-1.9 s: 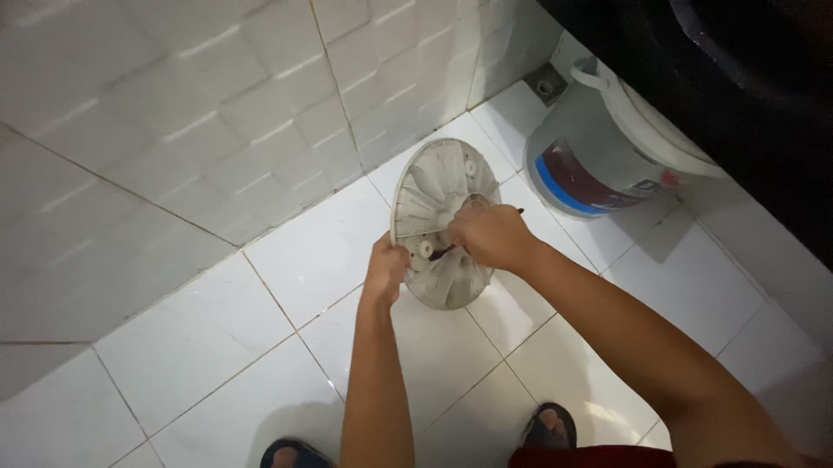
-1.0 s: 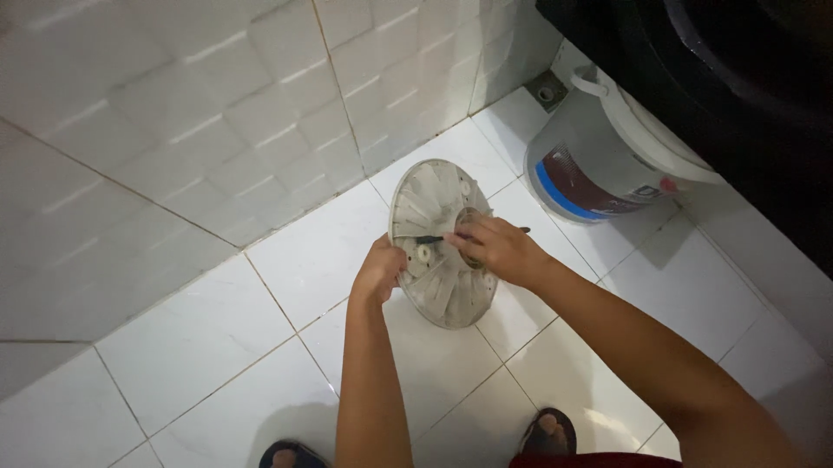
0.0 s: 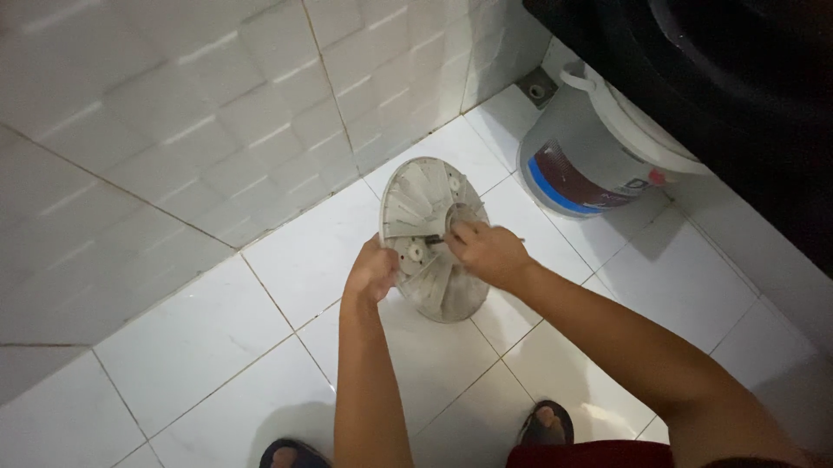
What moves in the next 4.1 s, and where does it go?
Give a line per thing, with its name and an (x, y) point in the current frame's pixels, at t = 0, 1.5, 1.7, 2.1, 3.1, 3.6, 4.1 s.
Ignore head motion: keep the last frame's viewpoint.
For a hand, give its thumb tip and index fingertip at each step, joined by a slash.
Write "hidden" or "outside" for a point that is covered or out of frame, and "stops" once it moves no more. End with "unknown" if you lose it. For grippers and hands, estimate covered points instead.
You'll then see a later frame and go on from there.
round grey washing machine pulsator: (435, 239) (447, 220) (448, 230) (442, 241) (446, 245) (435, 240) (437, 226)
dark blue toothbrush: (466, 239) (475, 251) (481, 236) (464, 232) (463, 233) (463, 234) (440, 269)
left hand: (395, 259)/(401, 238) (415, 261)/(419, 225) (414, 265)/(421, 230) (407, 254)/(416, 222) (409, 244)/(419, 220) (383, 269)/(397, 236) (395, 277)/(399, 237)
right hand: (462, 259)/(443, 237) (469, 264)/(469, 251) (473, 252)/(477, 245) (465, 258)/(459, 232) (424, 228)/(419, 223) (461, 243)/(456, 234) (434, 268)/(436, 282)

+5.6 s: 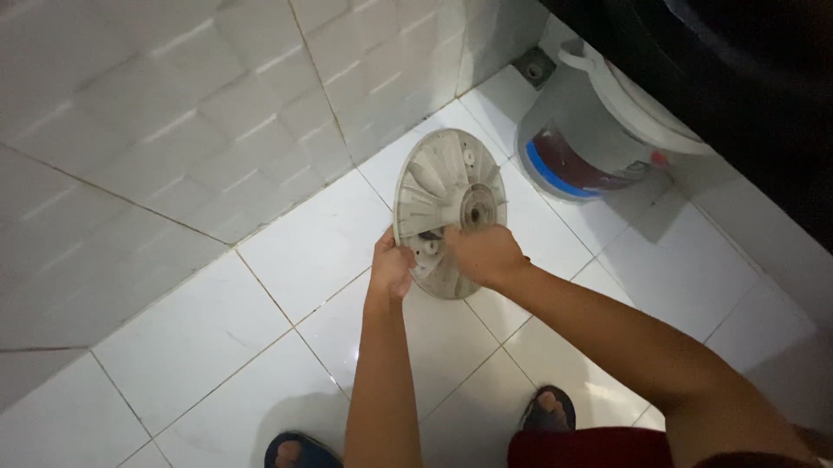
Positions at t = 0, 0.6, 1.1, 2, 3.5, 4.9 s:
round grey washing machine pulsator: (449, 213) (432, 218) (427, 212) (431, 218) (414, 214) (365, 217)
dark blue toothbrush: (466, 244) (462, 241) (428, 276) (449, 267) (443, 213) (358, 207)
left hand: (414, 257)/(416, 218) (393, 259)/(395, 216) (393, 255)/(390, 214) (398, 261)/(397, 222) (382, 247)/(386, 197) (319, 234)/(339, 191)
right hand: (467, 253)/(463, 243) (455, 255)/(464, 249) (424, 256)/(418, 269) (431, 264)/(438, 270) (447, 211)/(452, 213) (355, 214)/(354, 212)

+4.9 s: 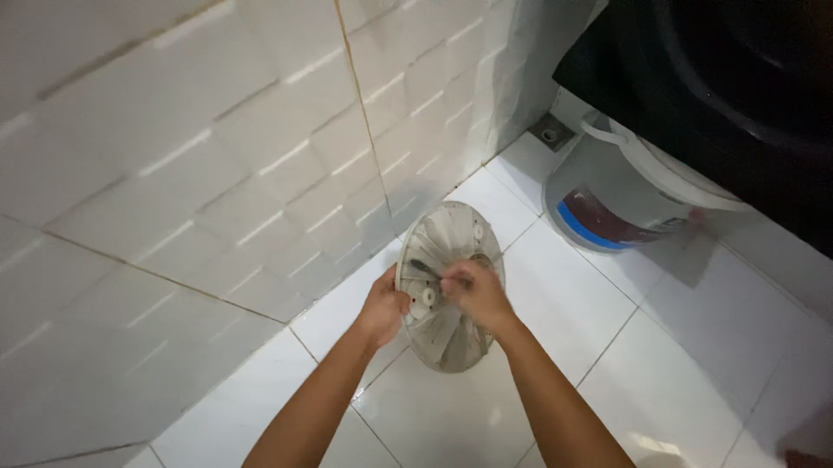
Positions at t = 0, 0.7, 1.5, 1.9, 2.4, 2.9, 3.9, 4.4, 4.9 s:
round grey washing machine pulsator: (450, 286) (443, 266) (457, 277) (469, 286) (474, 295) (474, 296) (467, 296) stops
dark blue toothbrush: (445, 278) (437, 322) (458, 335) (433, 381) (463, 392) (452, 383) (478, 397) (466, 384) (471, 378)
left hand: (410, 308)/(422, 264) (390, 263)/(398, 251) (395, 280)/(416, 283) (433, 309)/(403, 309) (438, 330)/(426, 325) (440, 332)/(429, 329) (432, 339)/(423, 332) (434, 339)/(427, 333) (432, 344)/(421, 338)
right hand: (444, 285)/(441, 283) (451, 328)/(443, 313) (454, 338)/(455, 321) (437, 363)/(428, 370) (453, 382)/(449, 388) (459, 390)/(456, 398) (478, 398)/(474, 409) (472, 389)/(467, 396) (472, 373)/(463, 401)

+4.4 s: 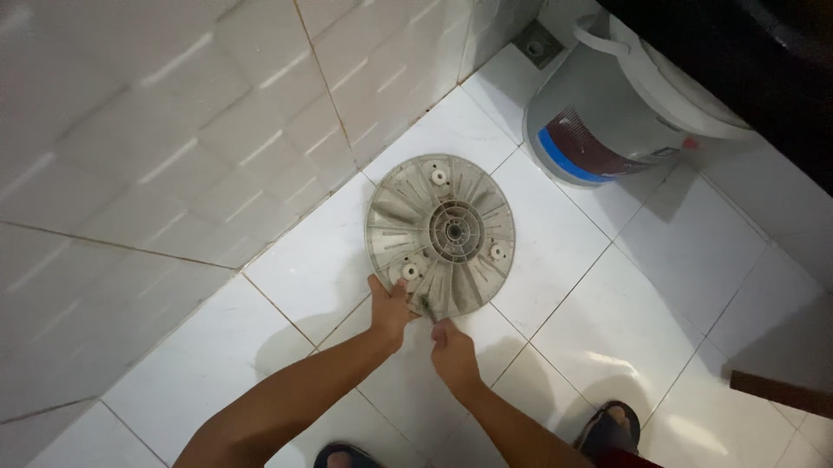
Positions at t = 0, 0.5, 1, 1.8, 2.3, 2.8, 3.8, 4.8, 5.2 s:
dark blue toothbrush: (436, 324) (441, 318) (441, 313) (469, 259) (464, 253) (461, 278) (425, 333) (437, 306) (428, 289)
left hand: (403, 280)/(395, 274) (400, 286)/(390, 279) (400, 279)/(388, 274) (400, 257)/(385, 249) (402, 259)/(385, 258) (407, 262)/(395, 258) (409, 275)/(399, 275) (408, 277)/(400, 275) (404, 279)/(397, 281)
right hand: (441, 329)/(436, 336) (442, 313)/(433, 339) (442, 318)/(435, 329) (485, 277)/(486, 273) (475, 258)/(482, 263) (462, 279)/(457, 296) (423, 312)/(416, 338) (435, 291)/(428, 312) (427, 294)/(426, 293)

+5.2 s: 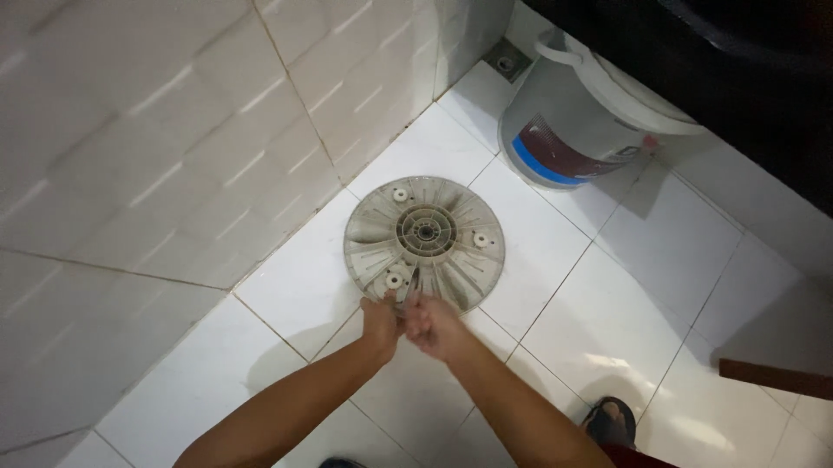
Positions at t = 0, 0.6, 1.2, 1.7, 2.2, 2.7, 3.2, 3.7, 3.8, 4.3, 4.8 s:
round grey washing machine pulsator: (424, 247) (421, 241) (425, 245) (424, 245) (425, 246) (418, 247) (416, 248) (408, 243) (408, 241) (402, 242) (407, 237)
dark blue toothbrush: (415, 299) (456, 282) (432, 330) (432, 333) (444, 343) (433, 344) (431, 325) (426, 338) (436, 339) (435, 315) (446, 277)
left hand: (391, 291)/(385, 294) (392, 289)/(365, 279) (396, 290)/(387, 285) (395, 288)/(386, 288) (395, 286)/(386, 284) (383, 287)/(374, 286) (382, 285)/(370, 288) (379, 282)/(352, 272) (374, 279)/(348, 271) (374, 280)/(353, 265) (382, 272)/(360, 253)
right hand: (415, 304)/(413, 303) (471, 301)/(471, 299) (430, 316)/(425, 336) (426, 323)/(423, 339) (434, 343)/(437, 354) (424, 345)/(427, 355) (423, 334)/(429, 339) (425, 344)/(429, 338) (435, 342)/(440, 353) (438, 326)/(443, 337) (443, 295)/(467, 300)

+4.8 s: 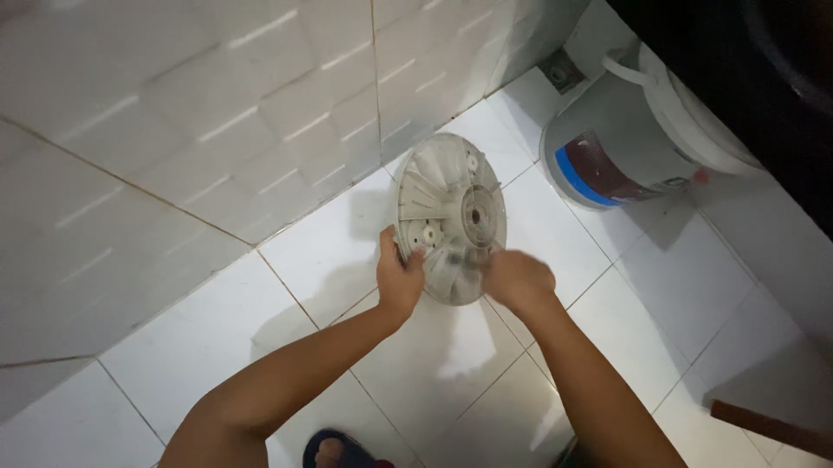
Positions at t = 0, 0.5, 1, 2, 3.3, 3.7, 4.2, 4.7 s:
round grey washing machine pulsator: (450, 218) (445, 216) (426, 210) (432, 238) (432, 231) stops
dark blue toothbrush: (482, 264) (479, 260) (441, 280) (466, 238) (474, 246) (459, 232) (463, 228) (471, 231)
left hand: (420, 248)/(400, 227) (409, 239)/(393, 219) (407, 251)/(379, 227) (384, 250)/(381, 206) (384, 241)/(375, 200) stops
right hand: (478, 281)/(498, 290) (489, 272)/(497, 275) (446, 285)/(444, 282) (476, 238)/(467, 236) (489, 248)/(484, 242) (475, 247)/(466, 239) (465, 249)/(463, 245) (483, 248)/(469, 240)

